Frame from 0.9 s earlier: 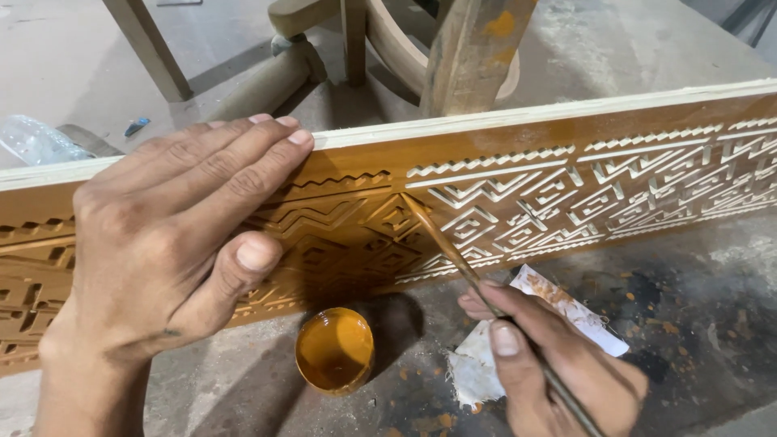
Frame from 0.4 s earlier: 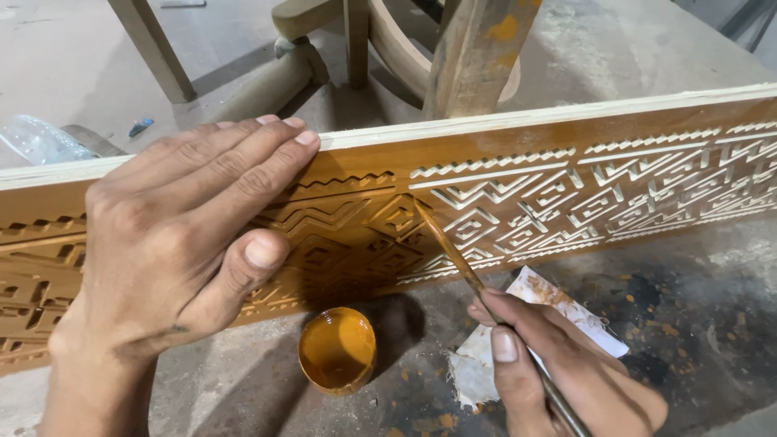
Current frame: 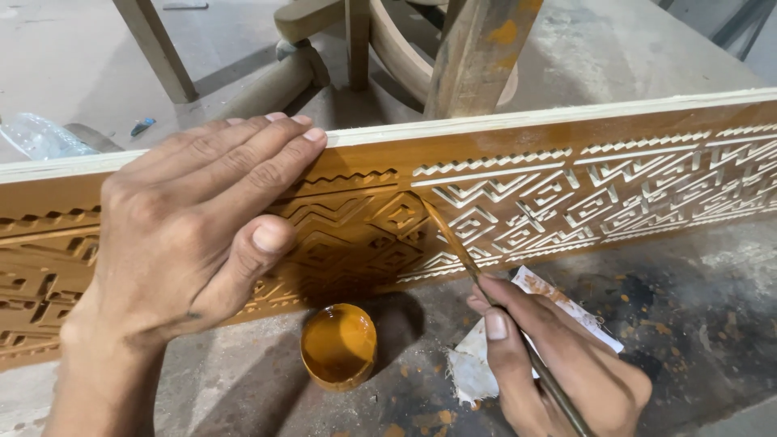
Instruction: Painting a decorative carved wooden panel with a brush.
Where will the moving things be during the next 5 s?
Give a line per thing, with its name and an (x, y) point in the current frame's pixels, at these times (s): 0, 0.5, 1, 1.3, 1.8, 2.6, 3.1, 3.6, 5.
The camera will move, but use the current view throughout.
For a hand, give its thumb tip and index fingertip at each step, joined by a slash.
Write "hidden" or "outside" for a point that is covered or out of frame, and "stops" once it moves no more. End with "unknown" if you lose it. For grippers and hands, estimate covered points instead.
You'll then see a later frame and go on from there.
thin wooden paintbrush: (498, 310) (500, 310) (533, 305) (565, 284) (519, 295) (469, 246) (366, 166) (342, 165) (306, 212)
stained white cloth rag: (528, 336) (528, 336) (528, 336) (528, 336) (528, 336) (528, 336) (524, 348) (658, 184) (568, 319)
left hand: (289, 211)/(311, 138) (278, 212)/(311, 139) (286, 197)/(307, 137) (373, 216)/(382, 171) (451, 303)/(479, 253) (449, 283)/(472, 243) (372, 212)/(370, 178) (347, 190)/(342, 173) (306, 176)/(317, 180)
right hand: (503, 312)/(502, 274) (506, 321)/(502, 279) (577, 299)/(572, 297) (576, 287)/(578, 270) (494, 291)/(496, 260) (566, 302)/(564, 253) (526, 303)/(547, 298) (516, 261)/(558, 182) (596, 306)/(592, 273)

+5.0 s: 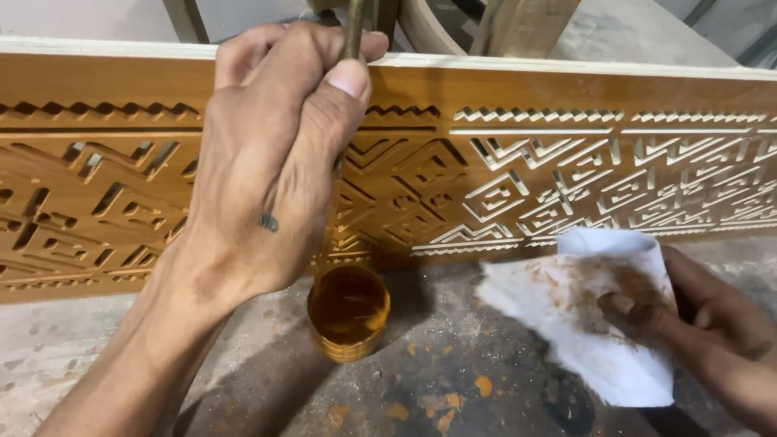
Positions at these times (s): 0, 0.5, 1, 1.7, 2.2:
thin wooden paintbrush: (344, 127) (347, 122) (338, 119) (334, 143) (342, 143)
stained white cloth rag: (589, 310) (712, 179) (466, 186) (541, 137) (517, 228)
left hand: (352, 75)/(357, 95) (346, 68)/(358, 96) (323, 95)/(350, 90) (323, 91)/(360, 85) (338, 72)/(349, 97)
right hand: (620, 298)/(617, 265) (545, 208)/(582, 144) (431, 209)/(387, 210) (472, 224)/(437, 191) (519, 248)/(475, 248)

